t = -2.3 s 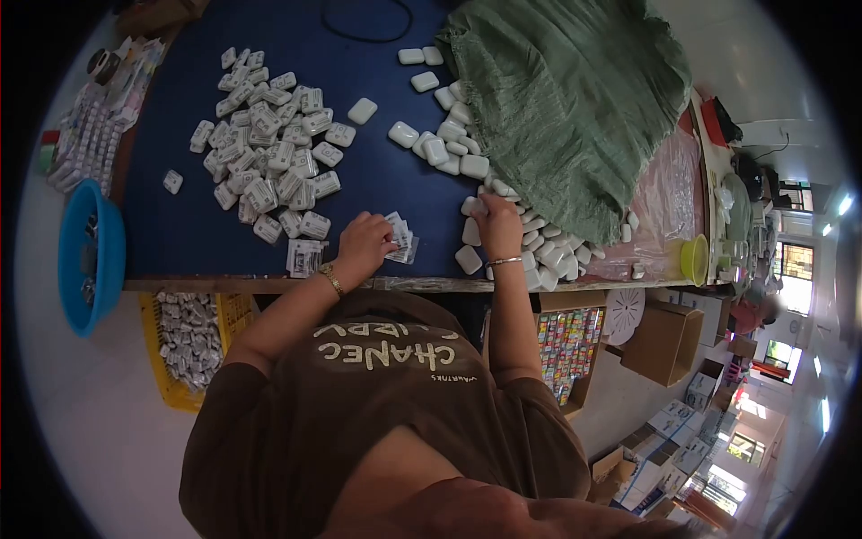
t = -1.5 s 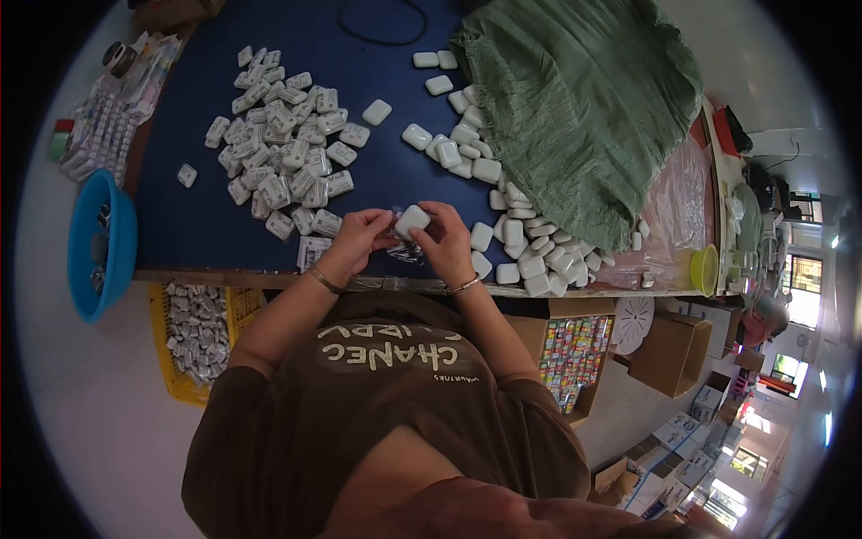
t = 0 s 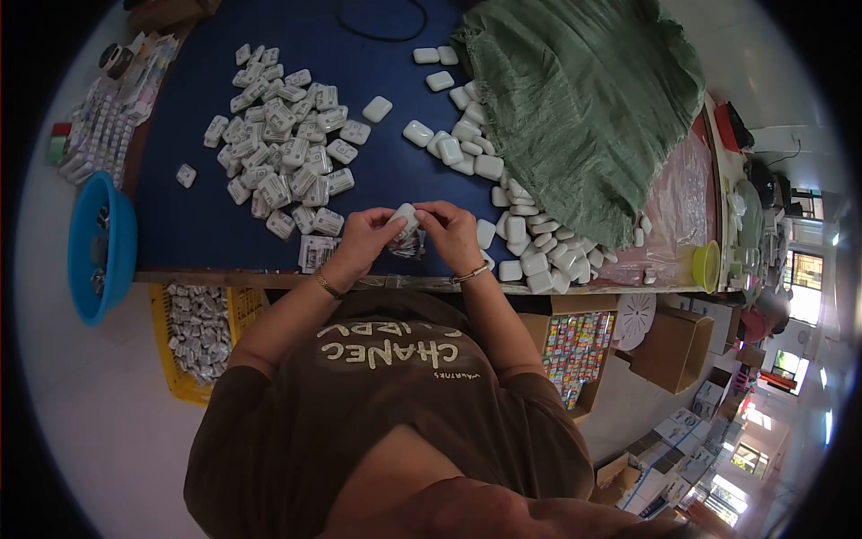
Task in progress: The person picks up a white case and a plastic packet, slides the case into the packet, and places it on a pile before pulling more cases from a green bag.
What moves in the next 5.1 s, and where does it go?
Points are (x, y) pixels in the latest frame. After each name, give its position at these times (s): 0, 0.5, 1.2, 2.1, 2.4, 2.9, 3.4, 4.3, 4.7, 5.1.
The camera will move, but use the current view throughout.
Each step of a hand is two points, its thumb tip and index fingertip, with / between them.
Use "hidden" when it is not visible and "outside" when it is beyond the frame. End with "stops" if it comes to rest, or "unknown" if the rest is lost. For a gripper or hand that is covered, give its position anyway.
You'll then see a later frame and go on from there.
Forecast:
white case: (404, 218) (348, 175) hidden hidden hidden hidden hidden hidden hidden hidden
white case: (485, 233) (485, 233) (476, 233) (421, 200) (410, 214) (406, 214) (339, 174) hidden hidden hidden
white case: (488, 261) (488, 261) (488, 261) (488, 261) (488, 261) (488, 261) (465, 252) (428, 237) (404, 225) (415, 220)
clear printed plastic packet: (403, 224) (348, 175) hidden hidden hidden hidden hidden hidden hidden hidden
clear printed plastic packet: hidden hidden (403, 231) (401, 225) (399, 228) (403, 220) (338, 175) hidden hidden hidden
left hand: (401, 220)/(406, 218) (361, 182)/(356, 170) (400, 233)/(398, 230) (387, 219)/(388, 214) (390, 224)/(390, 220) (396, 220)/(400, 215) (350, 177)/(348, 164) (396, 221)/(401, 225) (385, 213)/(393, 214) (381, 208)/(389, 212)
right hand: (416, 217)/(417, 209) (430, 213)/(428, 202) (473, 239)/(478, 218) (431, 206)/(434, 185) (424, 215)/(422, 196) (415, 213)/(419, 203) (432, 213)/(431, 204) (431, 250)/(429, 228) (422, 223)/(424, 207) (424, 223)/(426, 207)

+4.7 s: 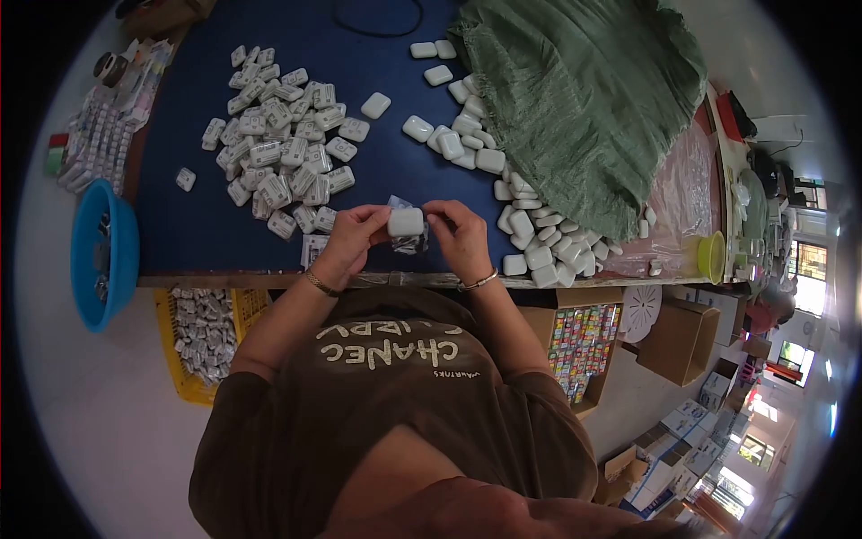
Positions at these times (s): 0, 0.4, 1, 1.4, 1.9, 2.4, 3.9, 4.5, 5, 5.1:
white case: (405, 222) (416, 217) (419, 206) (413, 207) (407, 214) (398, 221) hidden hidden hidden hidden
white case: hidden hidden hidden hidden hidden hidden (411, 226) (431, 200) (419, 214) (417, 214)
left hand: (386, 210)/(394, 211) (382, 206)/(390, 209) (391, 220)/(391, 213) (398, 218)/(397, 209) (401, 221)/(404, 221) (398, 217)/(404, 218) (396, 209)/(405, 213) (393, 216)/(395, 217) (400, 225)/(400, 218) (403, 225)/(403, 214)
right hand: (424, 219)/(425, 203) (426, 219)/(427, 203) (430, 209)/(429, 191) (423, 210)/(427, 196) (418, 209)/(418, 199) (409, 220)/(405, 208) (418, 228)/(421, 213) (442, 202)/(446, 187) (429, 216)/(432, 203) (426, 215)/(431, 204)

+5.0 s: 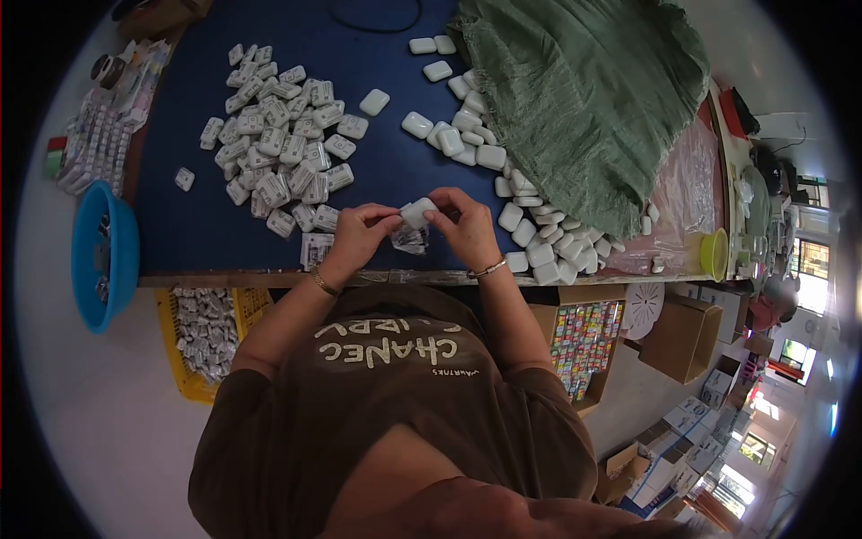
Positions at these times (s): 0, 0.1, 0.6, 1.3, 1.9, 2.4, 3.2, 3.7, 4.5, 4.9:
white case: (419, 212) (416, 211) (402, 218) hidden hidden hidden hidden hidden hidden hidden
white case: (505, 187) (505, 187) (505, 187) (505, 187) (497, 187) (472, 190) (426, 199) (415, 207) (397, 222) (361, 147)
clear printed plastic packet: hidden hidden hidden (404, 223) (404, 220) (396, 222) (404, 215) (405, 217) (397, 224) (362, 150)
left hand: (399, 222)/(399, 215) (402, 222)/(402, 212) (401, 214)/(406, 212) (402, 224)/(397, 213) (399, 221)/(397, 219) (389, 213)/(394, 218) (390, 216)/(394, 215) (395, 221)/(396, 215) (395, 212)/(402, 215) (387, 205)/(378, 193)
right hand: (429, 214)/(432, 201) (425, 213)/(431, 201) (415, 216)/(415, 208) (429, 214)/(428, 203) (497, 189)/(498, 182) (496, 199)/(498, 189) (435, 201)/(438, 186) (425, 210)/(427, 194) (409, 217)/(406, 209) (423, 217)/(420, 209)

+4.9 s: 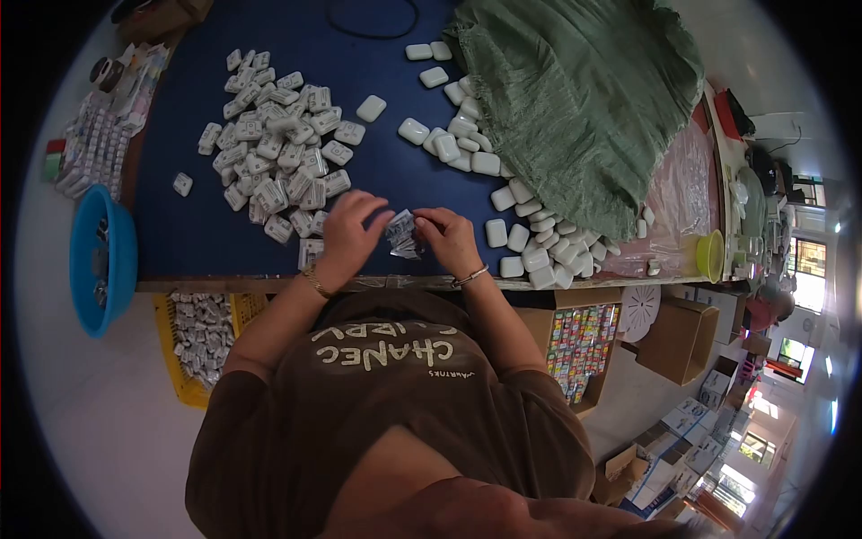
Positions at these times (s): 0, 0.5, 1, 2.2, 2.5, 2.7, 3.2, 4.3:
white case: (358, 154) (317, 66) stops
white case: (496, 233) (490, 230) (416, 225) (418, 213) (409, 212) (409, 217) (344, 169) hidden
white case: (502, 198) (502, 198) (502, 198) (502, 198) (502, 198) (502, 198) (502, 198) (416, 221)
clear printed plastic packet: (359, 157) (317, 66) stops
clear printed plastic packet: hidden (404, 232) (400, 226) (403, 227) (403, 220) (405, 223) (338, 174) hidden
left hand: (384, 211)/(375, 199) (405, 232)/(398, 230) (390, 215)/(401, 219) (392, 224)/(396, 215) (399, 223)/(400, 214) (402, 226)/(405, 221) (354, 181)/(347, 171) (392, 215)/(399, 222)
right hand: (419, 223)/(416, 215) (488, 238)/(495, 219) (414, 229)/(416, 208) (429, 223)/(429, 201) (420, 219)/(425, 202) (420, 219)/(421, 205) (415, 221)/(412, 205) (434, 222)/(428, 204)

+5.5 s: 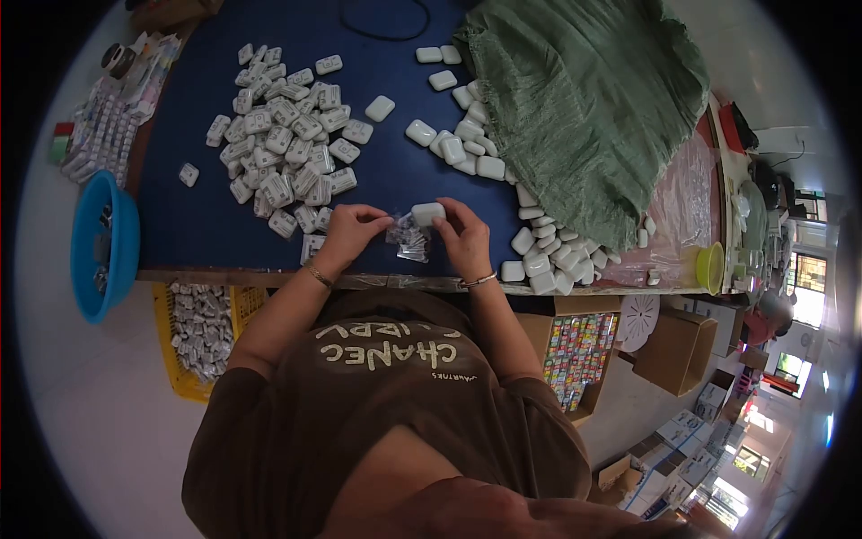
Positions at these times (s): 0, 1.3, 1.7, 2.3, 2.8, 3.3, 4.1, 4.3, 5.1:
white case: (428, 213) (405, 213) (397, 218) hidden hidden hidden hidden hidden hidden
white case: (490, 167) (490, 167) (490, 167) (490, 167) (484, 167) (414, 212) (418, 204) (422, 202) (405, 219)
clear printed plastic packet: hidden hidden hidden (410, 233) (409, 231) (398, 212) (401, 222) stops
left hand: (388, 223)/(388, 217) (402, 224)/(406, 221) (401, 218)/(405, 220) (408, 240)/(403, 230) (404, 232)/(399, 232) (385, 205)/(396, 205) (388, 217)/(391, 212) (389, 220)/(391, 214) (399, 220)/(404, 218)
right hand: (436, 222)/(439, 203) (418, 214)/(419, 201) (410, 221)/(405, 207) (437, 209)/(433, 198) (489, 182)/(493, 161) (415, 223)/(424, 196) (427, 207)/(429, 186) (429, 208)/(431, 187) (414, 219)/(417, 206)

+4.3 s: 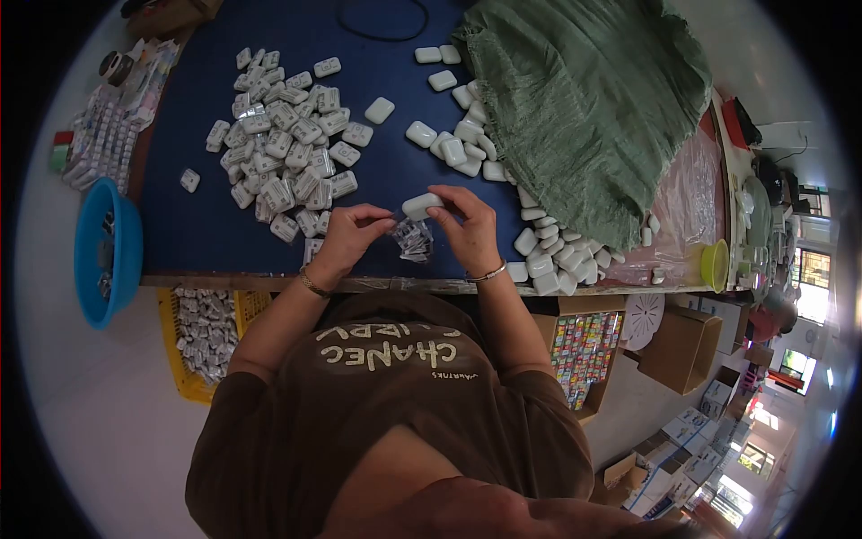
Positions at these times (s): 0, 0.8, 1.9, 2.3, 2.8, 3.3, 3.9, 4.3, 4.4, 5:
white case: (422, 206) (406, 222) hidden hidden hidden hidden hidden hidden hidden hidden
white case: (453, 152) (453, 152) (453, 152) (456, 174) (409, 215) (423, 193) (412, 207) (413, 205) (414, 204) (406, 225)
clear printed plastic packet: hidden hidden (415, 234) (411, 232) (400, 210) (402, 225) (404, 221) (405, 228) (404, 228) (393, 218)
left hand: (390, 223)/(392, 217) (400, 223)/(405, 221) (413, 240)/(405, 234) (404, 231)/(402, 230) (386, 206)/(397, 209) (387, 215)/(388, 213) (394, 219)/(395, 212) (395, 225)/(397, 222) (394, 223)/(396, 221) (386, 217)/(392, 219)
right hand: (430, 211)/(432, 190) (415, 222)/(417, 209) (455, 180)/(460, 165) (460, 169)/(460, 149) (416, 219)/(421, 205) (434, 197)/(436, 179) (421, 211)/(425, 194) (423, 209)/(426, 195) (425, 206)/(430, 193) (420, 223)/(419, 209)

